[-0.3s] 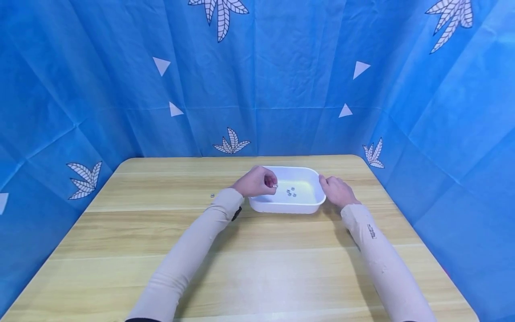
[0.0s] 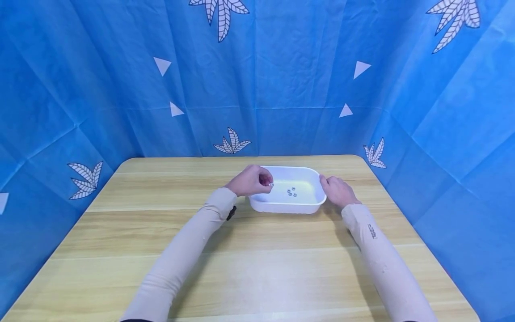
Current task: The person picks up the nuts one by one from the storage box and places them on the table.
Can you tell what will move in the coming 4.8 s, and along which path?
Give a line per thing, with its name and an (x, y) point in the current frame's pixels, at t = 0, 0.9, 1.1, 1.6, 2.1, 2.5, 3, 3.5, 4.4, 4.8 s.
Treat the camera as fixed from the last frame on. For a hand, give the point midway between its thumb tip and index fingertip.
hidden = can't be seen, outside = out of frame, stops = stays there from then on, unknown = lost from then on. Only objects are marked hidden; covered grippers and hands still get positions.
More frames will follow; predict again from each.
small silver hex nut: (271, 185) (252, 179) (246, 181) (232, 185) (221, 188) (209, 190) hidden hidden (206, 196) (206, 196)
left hand: (268, 188) (250, 181) (244, 183) (229, 187) (217, 191) (206, 194) (203, 196) (204, 196) (202, 198) (202, 192)

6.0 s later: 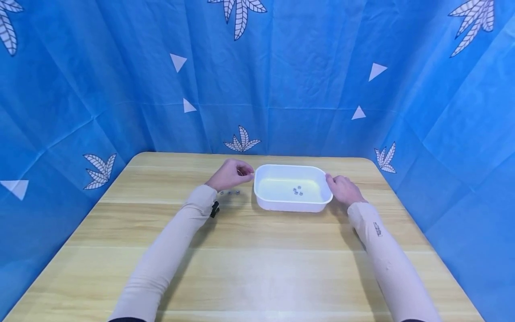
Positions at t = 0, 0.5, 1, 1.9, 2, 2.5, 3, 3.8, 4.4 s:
left hand: (251, 176) (277, 177) (286, 185) (289, 188) (290, 188) (292, 191) (290, 195) (290, 196) (295, 190)

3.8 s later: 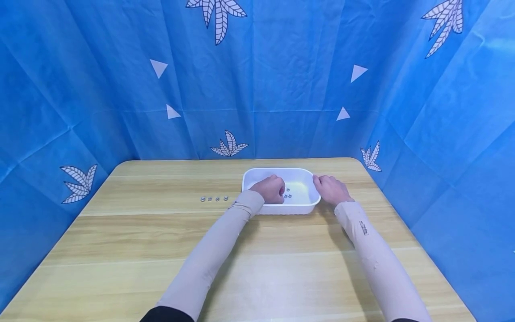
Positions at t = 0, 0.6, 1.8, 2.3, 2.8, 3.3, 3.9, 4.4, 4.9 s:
small silver hex nut: hidden (287, 190) (274, 186) (263, 184) (248, 184) (232, 186) (211, 193) (204, 199) (202, 203)
left hand: (278, 199) (283, 193) (271, 187) (260, 186) (245, 184) (228, 186) (206, 193) (201, 200) (199, 205)

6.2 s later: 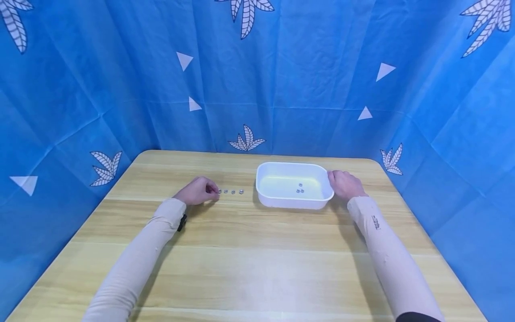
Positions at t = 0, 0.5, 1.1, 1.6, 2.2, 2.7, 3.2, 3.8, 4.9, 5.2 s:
left hand: (215, 197) (234, 173) (281, 174) (296, 184) (296, 191) (296, 192) (297, 195) (296, 196) (292, 197) (292, 195)

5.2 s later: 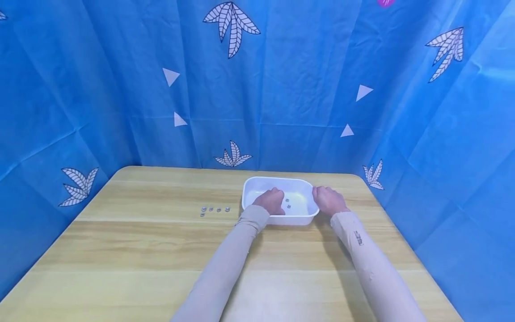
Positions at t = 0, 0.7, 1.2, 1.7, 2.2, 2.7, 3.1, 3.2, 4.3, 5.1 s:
small silver hex nut: hidden hidden hidden hidden (278, 201) (270, 196) (263, 193) (261, 193) (235, 196) (217, 203)
left hand: (279, 210) (276, 210) (281, 208) (282, 205) (275, 201) (267, 196) (261, 193) (259, 193) (231, 196) (213, 203)

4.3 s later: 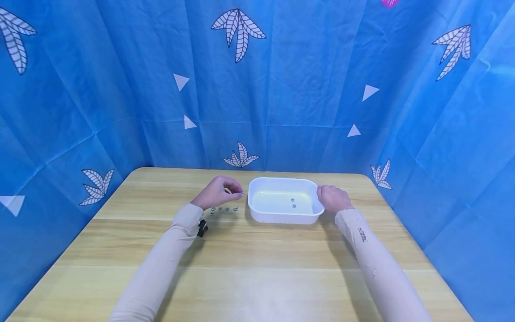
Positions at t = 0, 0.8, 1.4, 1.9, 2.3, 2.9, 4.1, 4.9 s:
small silver hex nut: (242, 195) (225, 202) (218, 210) (219, 213) (219, 214) (218, 213) hidden hidden
left hand: (239, 195) (222, 202) (214, 212) (216, 214) (216, 215) (218, 199) (259, 189) (276, 198)

